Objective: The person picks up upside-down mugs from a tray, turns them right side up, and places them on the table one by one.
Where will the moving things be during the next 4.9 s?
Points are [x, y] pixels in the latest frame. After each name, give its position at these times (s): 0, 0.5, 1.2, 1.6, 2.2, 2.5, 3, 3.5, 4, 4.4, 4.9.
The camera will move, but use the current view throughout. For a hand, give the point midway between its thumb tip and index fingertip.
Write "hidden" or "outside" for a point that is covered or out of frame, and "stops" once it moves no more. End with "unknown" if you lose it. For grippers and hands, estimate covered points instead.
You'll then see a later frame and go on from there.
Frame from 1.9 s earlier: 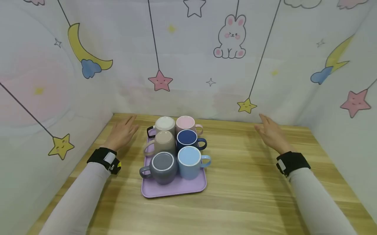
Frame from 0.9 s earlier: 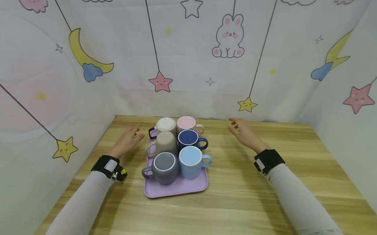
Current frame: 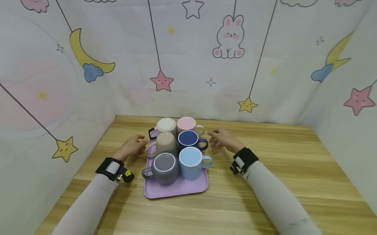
purple tray: [176, 165] [176, 165] [176, 166] [176, 166] [176, 166] [176, 166] [177, 166] [184, 167] [192, 168] [199, 169] [206, 171]
pink mug: [187, 126] [187, 126] [187, 126] [187, 126] [187, 126] [187, 126] [188, 126] [197, 127] [203, 128] [211, 130] [218, 131]
navy blue mug: [188, 142] [188, 142] [188, 142] [188, 142] [188, 142] [188, 142] [189, 142] [198, 144] [205, 145] [213, 147] [220, 149]
white mug with black handle: [166, 127] [166, 127] [166, 127] [166, 127] [166, 127] [166, 127] [167, 127] [176, 128] [182, 128] [190, 129] [197, 130]
beige mug: [166, 144] [166, 144] [166, 144] [166, 144] [166, 144] [166, 144] [167, 145] [175, 146] [182, 147] [189, 147] [197, 148]
gray mug: [165, 168] [165, 168] [165, 168] [165, 168] [165, 168] [165, 168] [166, 169] [174, 170] [181, 170] [188, 172] [196, 174]
light blue mug: [191, 163] [191, 163] [191, 163] [191, 163] [191, 163] [191, 163] [191, 163] [200, 166] [207, 168] [214, 170] [222, 172]
left hand: [144, 139] [147, 141] [147, 143] [147, 143] [147, 143] [148, 143] [148, 143] [156, 142] [163, 142] [169, 143] [176, 143]
right hand: [205, 134] [200, 139] [195, 142] [197, 142] [197, 142] [197, 142] [198, 142] [207, 144] [213, 146] [221, 148] [228, 150]

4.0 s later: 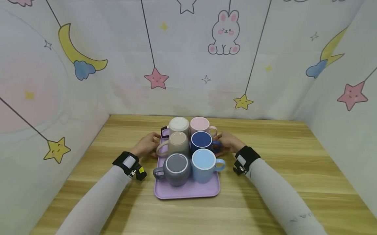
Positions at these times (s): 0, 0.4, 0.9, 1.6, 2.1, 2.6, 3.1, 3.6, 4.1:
purple tray: [188, 166] [195, 167] [203, 169] [209, 168] stops
pink mug: [200, 126] [207, 128] [214, 129] [220, 128] stops
navy blue mug: [201, 143] [209, 145] [217, 147] [222, 146] stops
white mug with black handle: [178, 127] [186, 127] [193, 128] [199, 128] stops
beige mug: [178, 145] [185, 146] [193, 147] [199, 146] stops
gray mug: [177, 169] [184, 171] [192, 172] [199, 171] stops
light blue mug: [203, 166] [211, 167] [219, 169] [226, 169] stops
left hand: [158, 141] [165, 141] [172, 142] [177, 141] stops
right hand: [210, 144] [217, 146] [225, 148] [230, 147] stops

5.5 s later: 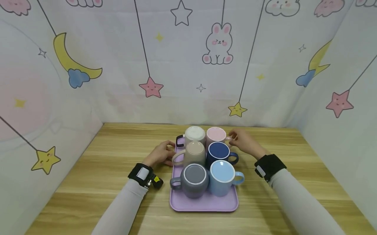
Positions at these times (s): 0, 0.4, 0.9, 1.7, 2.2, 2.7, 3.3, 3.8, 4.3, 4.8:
pink mug: [216, 137] [216, 137] [216, 136] [219, 127] [220, 121] [215, 117] [208, 115] [203, 114] [201, 112] [198, 111]
left hand: [173, 149] [173, 149] [173, 149] [173, 149] [173, 149] [173, 149] [173, 149] [173, 148] [167, 140] [177, 131]
right hand: [225, 140] [222, 140] [222, 140] [226, 129] [227, 124] [223, 121] [216, 120] [212, 120] [209, 119] [206, 119]

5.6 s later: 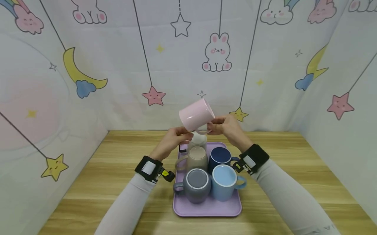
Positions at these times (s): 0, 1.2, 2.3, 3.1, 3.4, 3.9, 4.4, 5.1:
pink mug: [197, 115] [191, 110] [193, 110] [190, 112] [187, 112] [179, 112] [171, 111] [163, 111]
left hand: [189, 133] [188, 126] [184, 122] [178, 123] [174, 123] [166, 122] [158, 122] [151, 121]
right hand: [204, 123] [197, 125] [205, 123] [223, 137] [225, 142] [224, 151] stops

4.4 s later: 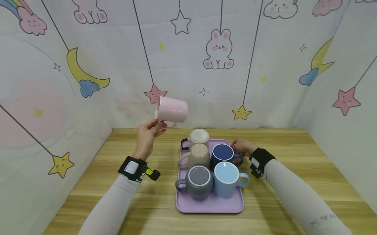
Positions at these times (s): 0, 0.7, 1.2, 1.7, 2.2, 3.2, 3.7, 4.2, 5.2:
pink mug: [172, 110] [164, 109] [154, 108] [139, 111] [136, 118] [142, 126] stops
left hand: [160, 120] [153, 120] [144, 119] [131, 121] [129, 127] [136, 131] [137, 131] [134, 125] [173, 142]

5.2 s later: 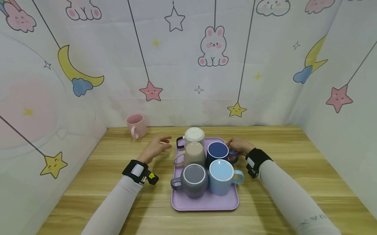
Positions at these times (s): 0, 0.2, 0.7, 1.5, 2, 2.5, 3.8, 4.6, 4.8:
navy blue mug: [217, 153] [217, 153] [217, 153] [217, 153] [217, 153] [217, 153] [218, 149] [218, 137] [217, 134]
left hand: [169, 140] [171, 142] [176, 146] stops
right hand: [224, 148] [224, 148] [224, 148] [223, 148] [225, 144] [226, 152] [226, 149] [228, 135] [226, 134]

